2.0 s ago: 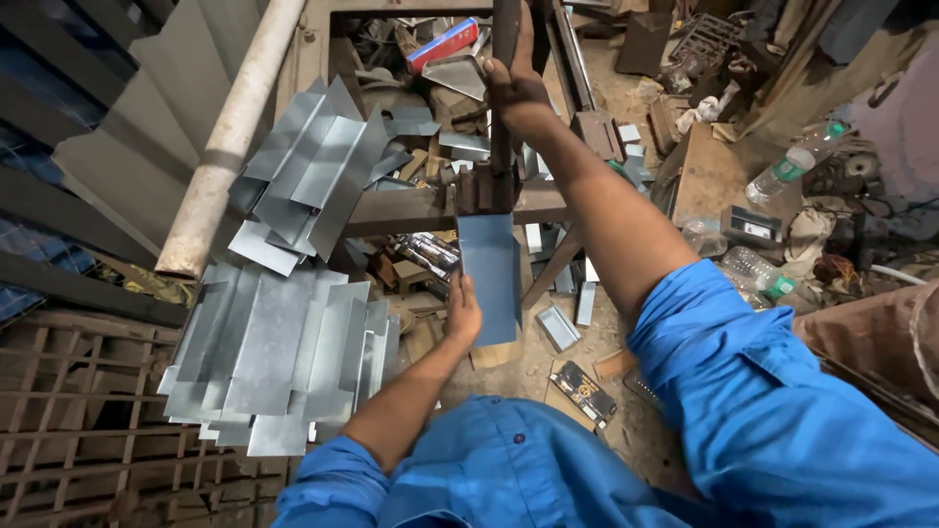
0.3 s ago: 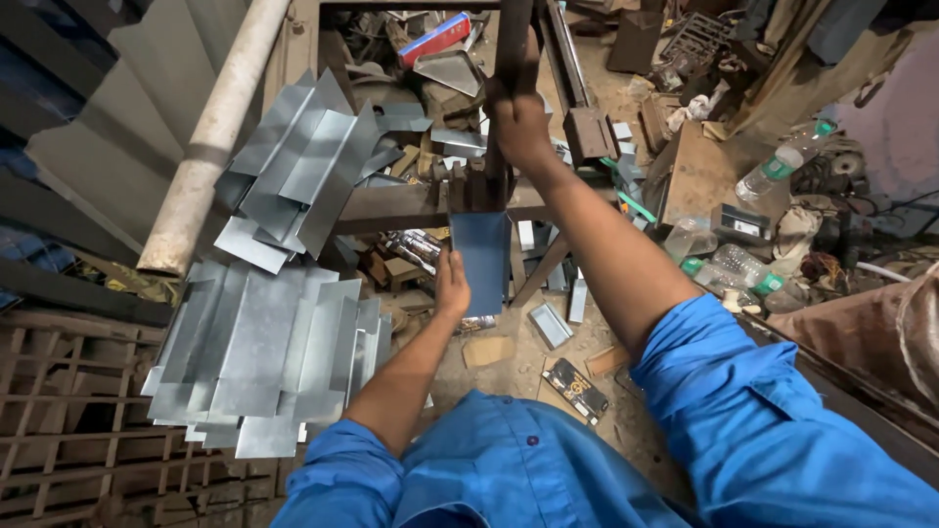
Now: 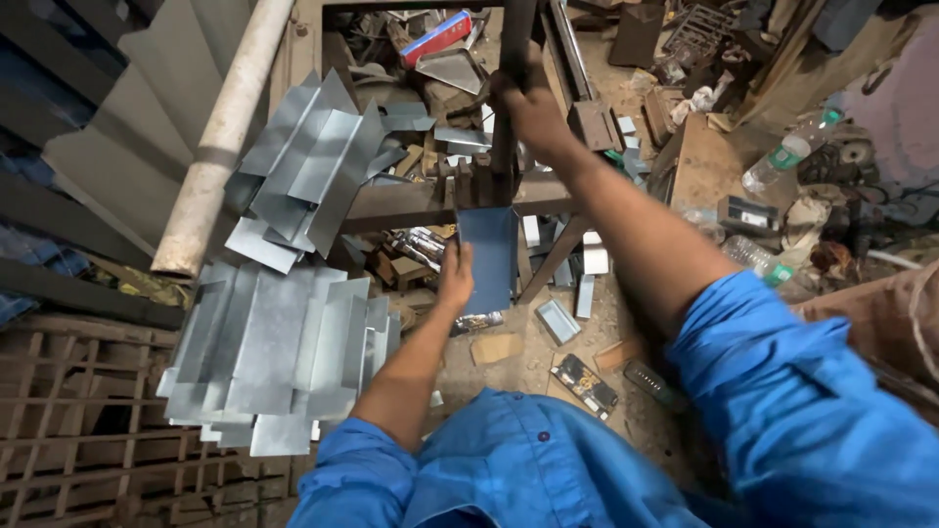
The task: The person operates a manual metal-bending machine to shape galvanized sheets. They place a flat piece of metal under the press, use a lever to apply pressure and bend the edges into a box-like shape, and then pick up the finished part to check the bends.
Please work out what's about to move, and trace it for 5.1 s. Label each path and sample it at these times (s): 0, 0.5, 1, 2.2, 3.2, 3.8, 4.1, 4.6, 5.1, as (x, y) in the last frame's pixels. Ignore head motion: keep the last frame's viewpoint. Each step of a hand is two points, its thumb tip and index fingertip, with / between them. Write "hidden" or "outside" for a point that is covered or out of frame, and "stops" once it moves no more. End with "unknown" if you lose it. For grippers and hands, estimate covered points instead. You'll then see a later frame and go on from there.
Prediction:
galvanized sheet metal tray: (487, 261) (483, 262) (483, 260) (481, 263) (481, 285) stops
rusty steel pipe press lever: (509, 81) (509, 79) (509, 78) (510, 73) (506, 96) (513, 125) (525, 154) (517, 182) (511, 191)
left hand: (465, 243)/(453, 237) (461, 237)/(459, 249) (461, 234)/(462, 242) (459, 235)/(460, 246) (517, 3)/(522, 19) (541, 2)/(546, 25) (552, 79)/(564, 79) (451, 196)/(435, 175) (454, 234)/(454, 254)

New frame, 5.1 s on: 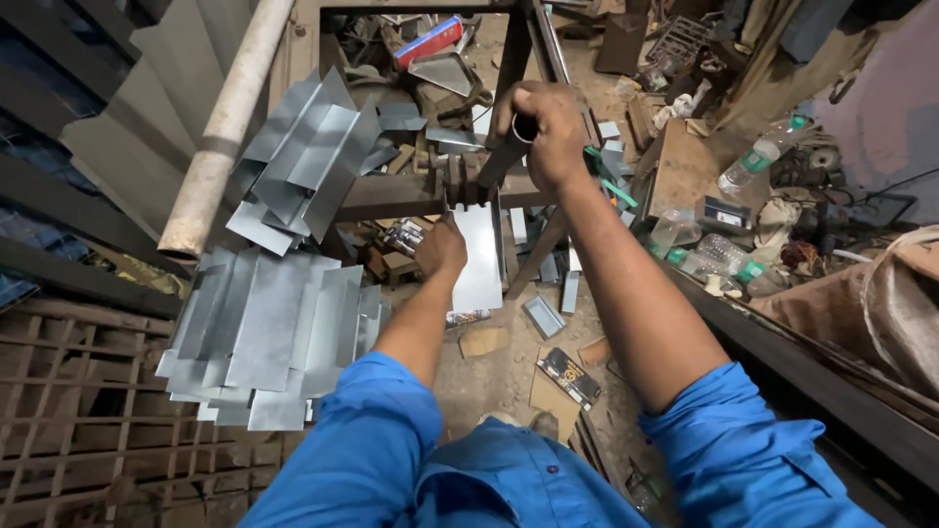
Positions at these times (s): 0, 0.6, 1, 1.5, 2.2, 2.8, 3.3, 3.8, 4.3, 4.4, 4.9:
galvanized sheet metal tray: (477, 255) (477, 252) (477, 283) (477, 283) (477, 283) (477, 283) (477, 283) (477, 283) (488, 240) (490, 237) (498, 231)
rusty steel pipe press lever: (505, 155) (504, 159) (506, 170) (505, 186) (510, 211) (509, 203) (516, 188) (511, 150) (512, 110) (514, 108) (514, 77)
left hand: (451, 213)/(451, 234) (456, 210)/(447, 227) (562, 102)/(565, 111) (541, 141)/(537, 157) (536, 215)/(548, 206) (534, 204)/(545, 172) (532, 212)/(515, 136) (551, 100)/(555, 106) (553, 7)/(550, 31) outside/(549, 28) outside
right hand: (525, 94)/(509, 129) (525, 100)/(507, 134) (531, 119)/(525, 110) (518, 159)/(522, 165) (528, 226)/(516, 235) (520, 202)/(512, 218) (545, 159)/(512, 182) (544, 167)/(537, 143) (483, 284)/(473, 247) (478, 280)/(472, 249) (481, 273)/(481, 260)

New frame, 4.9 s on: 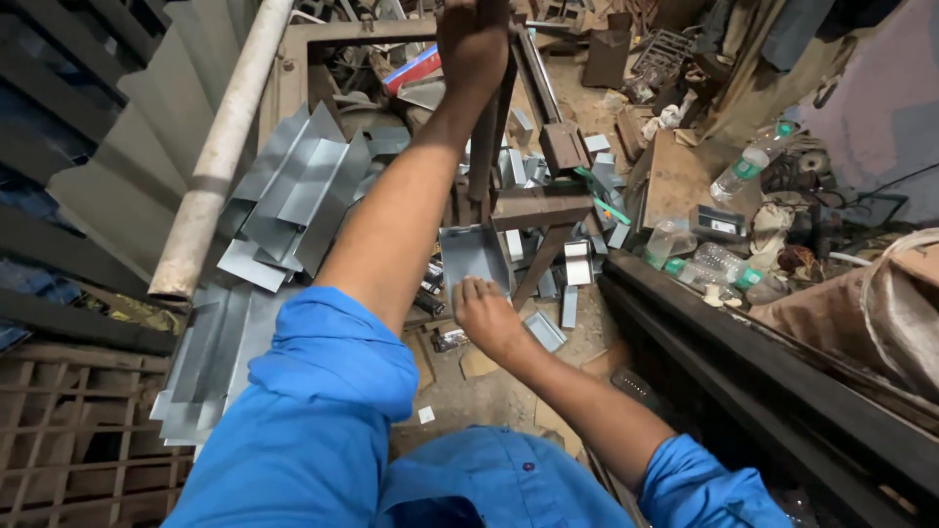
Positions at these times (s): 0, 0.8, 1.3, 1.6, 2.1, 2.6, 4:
galvanized sheet metal tray: (474, 267) (475, 270) (472, 269) (477, 284) (515, 344) (465, 348) (452, 354)
rusty steel pipe press lever: (486, 110) (481, 104) (481, 104) (481, 102) (494, 251) (492, 269) (492, 269)
left hand: outside/(497, 26) (490, 14)/(488, 22) (486, 21)/(476, 36) (490, 21)/(477, 39) (529, 266)/(529, 261) (441, 300)/(437, 281) (441, 349)/(436, 355)
right hand: (468, 303)/(466, 290) (469, 302)/(463, 295) (466, 292)/(466, 294) (472, 310)/(468, 306) (532, 349)/(540, 337) (531, 386)/(511, 371) (478, 372)/(486, 339)

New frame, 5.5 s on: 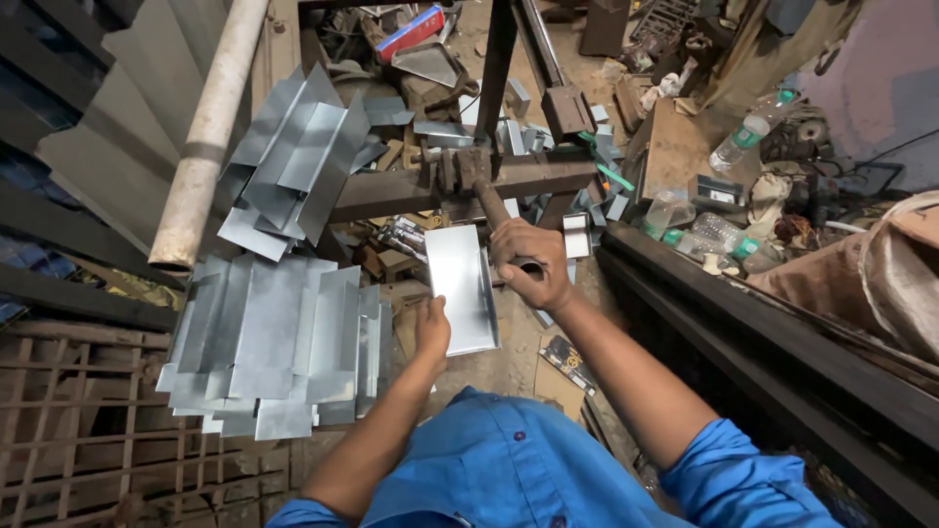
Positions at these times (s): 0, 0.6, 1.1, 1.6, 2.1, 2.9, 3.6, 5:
galvanized sheet metal tray: (462, 289) (467, 285) (467, 284) (472, 288) (470, 286) (464, 277) (467, 263) (474, 263)
rusty steel pipe press lever: (505, 227) (505, 226) (499, 232) (506, 232) (508, 231) (506, 234) (503, 234) (487, 61)
left hand: (438, 298)/(439, 296) (446, 293)/(446, 292) (445, 292)/(442, 291) (454, 288)/(446, 293) (447, 278)/(448, 289) (443, 271)/(442, 282) (445, 256)/(448, 265) (448, 260)/(452, 262)
right hand: (498, 268)/(502, 268) (499, 267)/(507, 266) (494, 265)/(499, 265) (498, 273)/(508, 269) (500, 267)/(508, 269) (498, 274)/(508, 275) (494, 283)/(504, 277) outside

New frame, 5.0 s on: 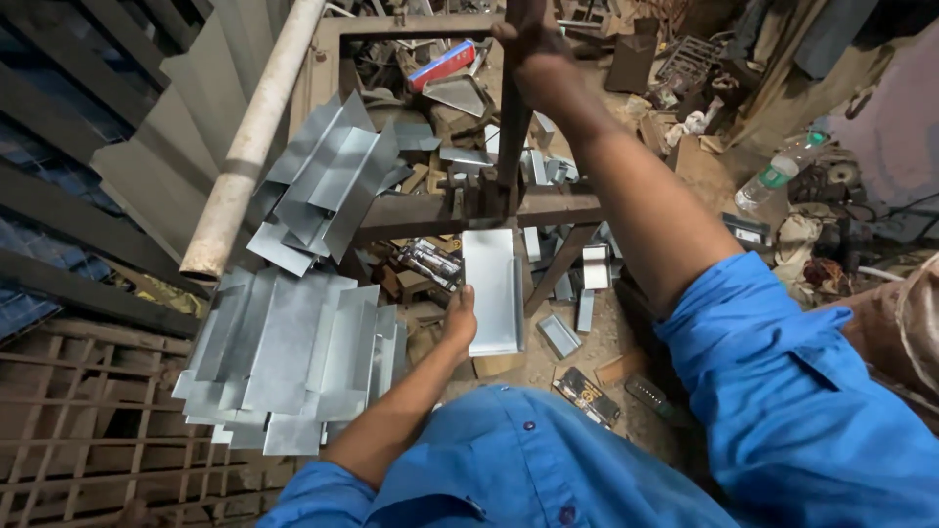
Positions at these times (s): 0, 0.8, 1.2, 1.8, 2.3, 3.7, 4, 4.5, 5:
galvanized sheet metal tray: (493, 290) (496, 273) (498, 274) (494, 271) (499, 264) stops
rusty steel pipe press lever: (515, 95) (510, 70) (509, 69) (506, 66) (512, 70) (511, 70) (510, 70) (510, 71) (524, 81)
left hand: (467, 287)/(471, 288) (471, 269)/(474, 270) (472, 268)/(470, 268) (467, 271)/(461, 267) (472, 258)/(477, 255) (467, 250)/(467, 246) (467, 250)/(462, 247) (466, 251)/(462, 246) (469, 249)/(469, 244)
right hand: (501, 28)/(518, 10) (492, 19)/outside (491, 18)/outside (490, 30)/outside (504, 39)/outside (501, 56)/outside (499, 51)/(527, 1) (502, 58)/(530, 16) (523, 76)/(528, 58)

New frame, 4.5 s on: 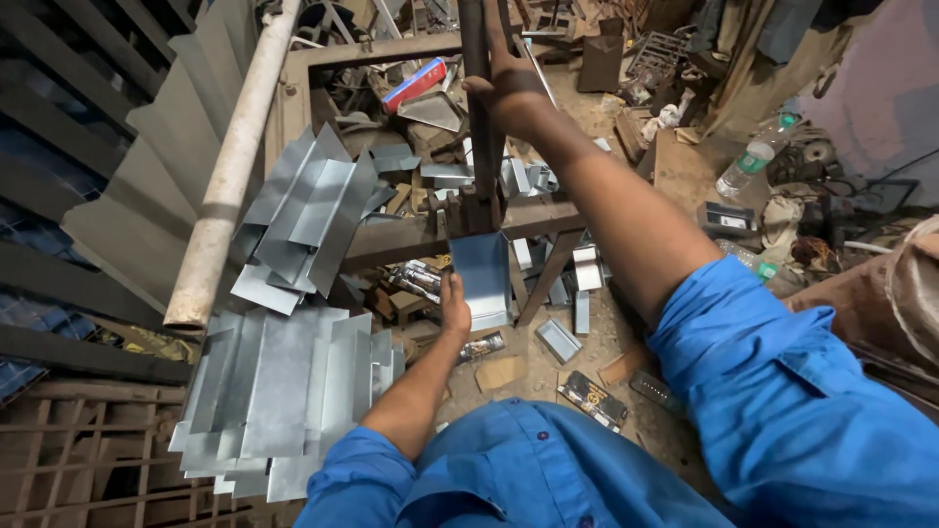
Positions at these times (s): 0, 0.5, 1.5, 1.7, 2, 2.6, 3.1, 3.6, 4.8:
rusty steel pipe press lever: (478, 97) (493, 106) (483, 122) (489, 120) (487, 130) (505, 186) (515, 212) (518, 219) (505, 215)
left hand: (453, 275)/(449, 269) (457, 273)/(456, 267) (466, 25)/(464, 21) (490, 5)/(490, 11) (484, 30)/(489, 41) (514, 102)/(532, 82) (528, 175)/(549, 157) (525, 182)/(541, 154) (456, 250)/(455, 274)
right hand: (469, 85)/(493, 42) (492, 102)/(495, 84) (484, 20)/(476, 36) (494, 22)/(482, 37) (503, 34)/(486, 45) (530, 100)/(516, 88) (542, 167)/(520, 179) (544, 160)/(511, 177) (518, 164)/(506, 190)

